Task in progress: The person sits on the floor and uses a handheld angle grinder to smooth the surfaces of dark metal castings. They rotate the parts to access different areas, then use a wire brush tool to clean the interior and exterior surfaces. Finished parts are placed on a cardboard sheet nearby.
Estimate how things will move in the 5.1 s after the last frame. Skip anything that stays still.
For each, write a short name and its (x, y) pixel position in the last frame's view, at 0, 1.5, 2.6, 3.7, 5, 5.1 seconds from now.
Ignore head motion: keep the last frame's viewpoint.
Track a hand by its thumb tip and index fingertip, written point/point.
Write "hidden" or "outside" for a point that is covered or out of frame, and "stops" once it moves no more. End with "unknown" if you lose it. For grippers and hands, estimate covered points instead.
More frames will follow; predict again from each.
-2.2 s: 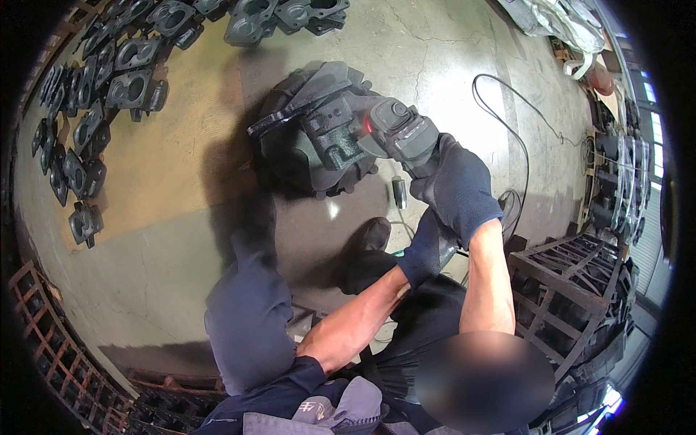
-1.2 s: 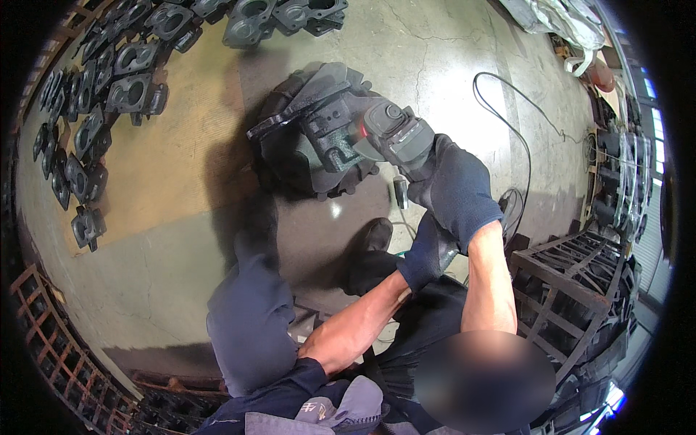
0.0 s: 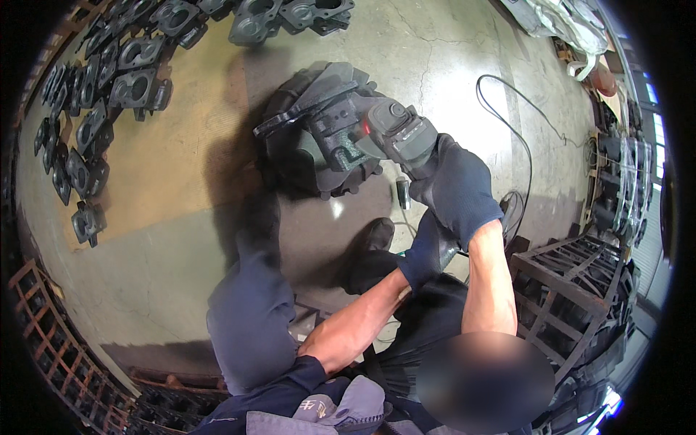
angle grinder: (418, 148) (457, 168) (424, 159) (451, 177) (446, 192) (446, 192)
left hand: (461, 225)/(459, 200) (477, 245)/(472, 211) (458, 239)/(454, 212) (441, 223)/(430, 200) (332, 89)/(318, 88) (334, 87)/(320, 88)
right hand: (418, 184)/(436, 154) (452, 192)/(466, 177) (425, 189)/(436, 157) (451, 183)/(441, 176) (394, 190)/(401, 188) (395, 189)/(401, 189)

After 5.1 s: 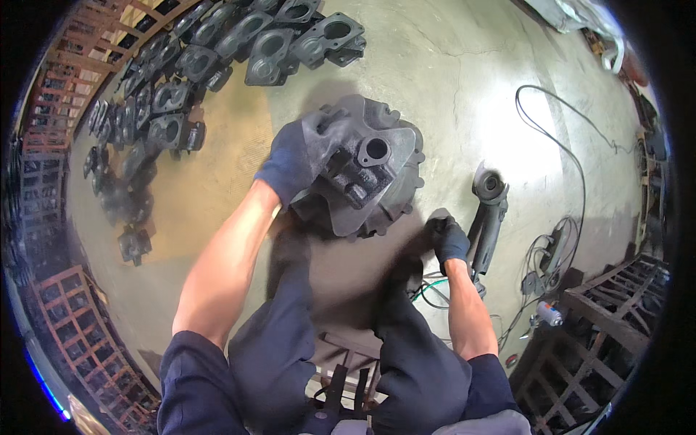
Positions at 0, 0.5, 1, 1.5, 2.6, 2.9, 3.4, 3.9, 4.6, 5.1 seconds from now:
dark flanged metal casting: (348, 158) (353, 164) (351, 168) (352, 168) (356, 168) (355, 165) (350, 163) (362, 218) hidden hidden
short metal cylinder tool: (437, 226) (457, 185) (399, 145) (388, 147) (379, 129) (473, 207) (423, 263) hidden hidden hidden
left hand: (339, 123)/(329, 125) (346, 121)/(344, 118) (348, 120)/(345, 116) (349, 120)/(349, 116) (349, 127)/(344, 126) (342, 120)/(335, 120) (362, 164)/(341, 112) (310, 144)/(310, 124) unknown
right hand: (435, 226)/(442, 224) (456, 185)/(460, 162) (394, 160)/(402, 127) (376, 161)/(378, 128) (388, 57)/(378, 95) (458, 173)/(453, 196) (433, 228)/(434, 232) (435, 188)/(399, 184) unknown

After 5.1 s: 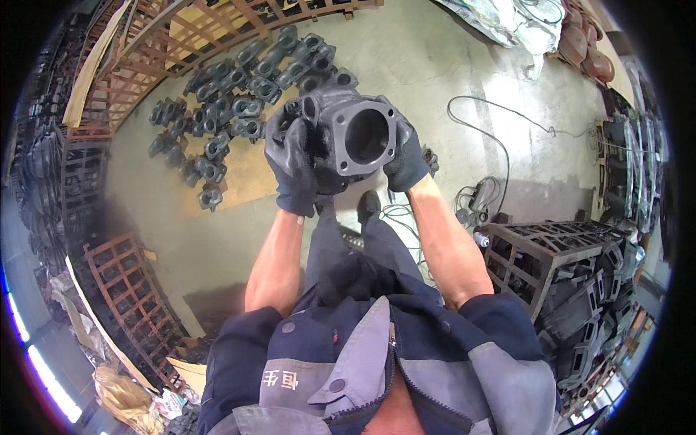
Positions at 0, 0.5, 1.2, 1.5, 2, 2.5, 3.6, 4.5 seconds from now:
dark flanged metal casting: (348, 137) (340, 129) (215, 201) (150, 237) (135, 293) (127, 312) (197, 408) (220, 411)
left hand: (296, 124)/(291, 107) (267, 131)/(270, 103) (200, 196)/(200, 174) (142, 251)/(125, 251) (145, 303)/(127, 292) (123, 305)/(109, 306) (186, 413)/(189, 424) (229, 422)/(232, 420)
right hand: (364, 134)/(362, 102) (396, 82)/(356, 67) (185, 175)/(184, 160) (176, 230)/(163, 211) (143, 289)/(140, 277) (131, 300)/(135, 296) (191, 395)/(200, 394) (209, 406)/(221, 405)

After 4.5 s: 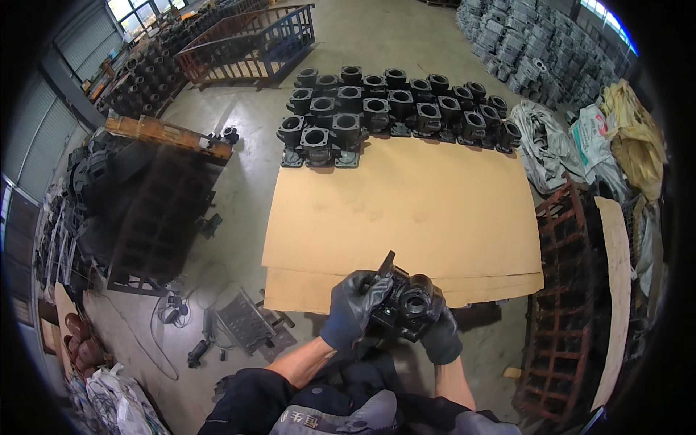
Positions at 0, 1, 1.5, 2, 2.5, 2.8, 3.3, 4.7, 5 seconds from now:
dark flanged metal casting: (405, 302) (388, 199) (384, 158) (376, 149) (374, 147) (372, 145) (370, 144) (362, 165) hidden
left hand: (385, 285)/(383, 281) (346, 261)/(324, 241) (346, 260)/(326, 232) stops
right hand: (437, 304)/(414, 292) (412, 203)/(414, 203) (398, 161)/(401, 159) (391, 149)/(393, 147) (389, 143)/(390, 144) (387, 141)/(387, 142) (383, 140)/(383, 141) (383, 267)/(380, 263) (350, 289)/(346, 286)

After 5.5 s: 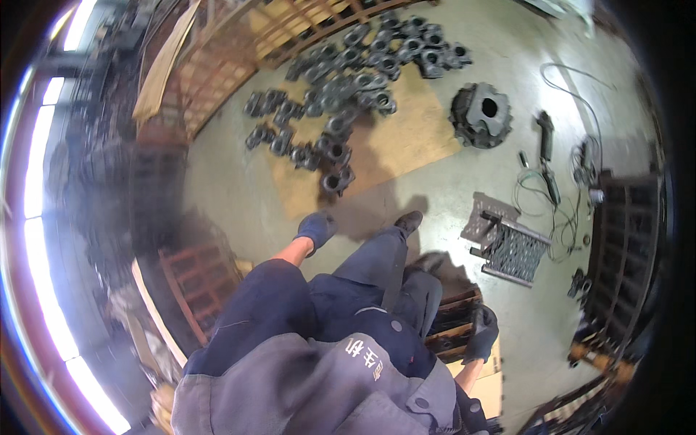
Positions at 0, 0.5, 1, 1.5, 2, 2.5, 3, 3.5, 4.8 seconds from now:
dark flanged metal casting: (338, 179) (338, 179) (337, 186) (344, 181) (333, 253) (345, 265) (360, 279) (444, 135) (494, 114)
dark flanged metal casting: (333, 150) (333, 150) (333, 150) (333, 150) (332, 152) (371, 158) (411, 129) (429, 117) (429, 117)
left hand: (334, 226)/(330, 224) (339, 220)/(328, 205) (346, 196)/(336, 185) (345, 189)/(342, 181) (334, 259)/(323, 253) (356, 318)/(345, 316) (355, 281)/(342, 280) (432, 138)/(426, 133) (484, 97)/(485, 94)
right hand: (479, 313)/(482, 308) (511, 249)/(511, 249) (470, 281)/(471, 284) (410, 179)/(412, 179) (343, 156)/(353, 155) (386, 161)/(393, 161) (423, 136)/(428, 137) (468, 148)/(466, 131) (502, 126)/(497, 125)

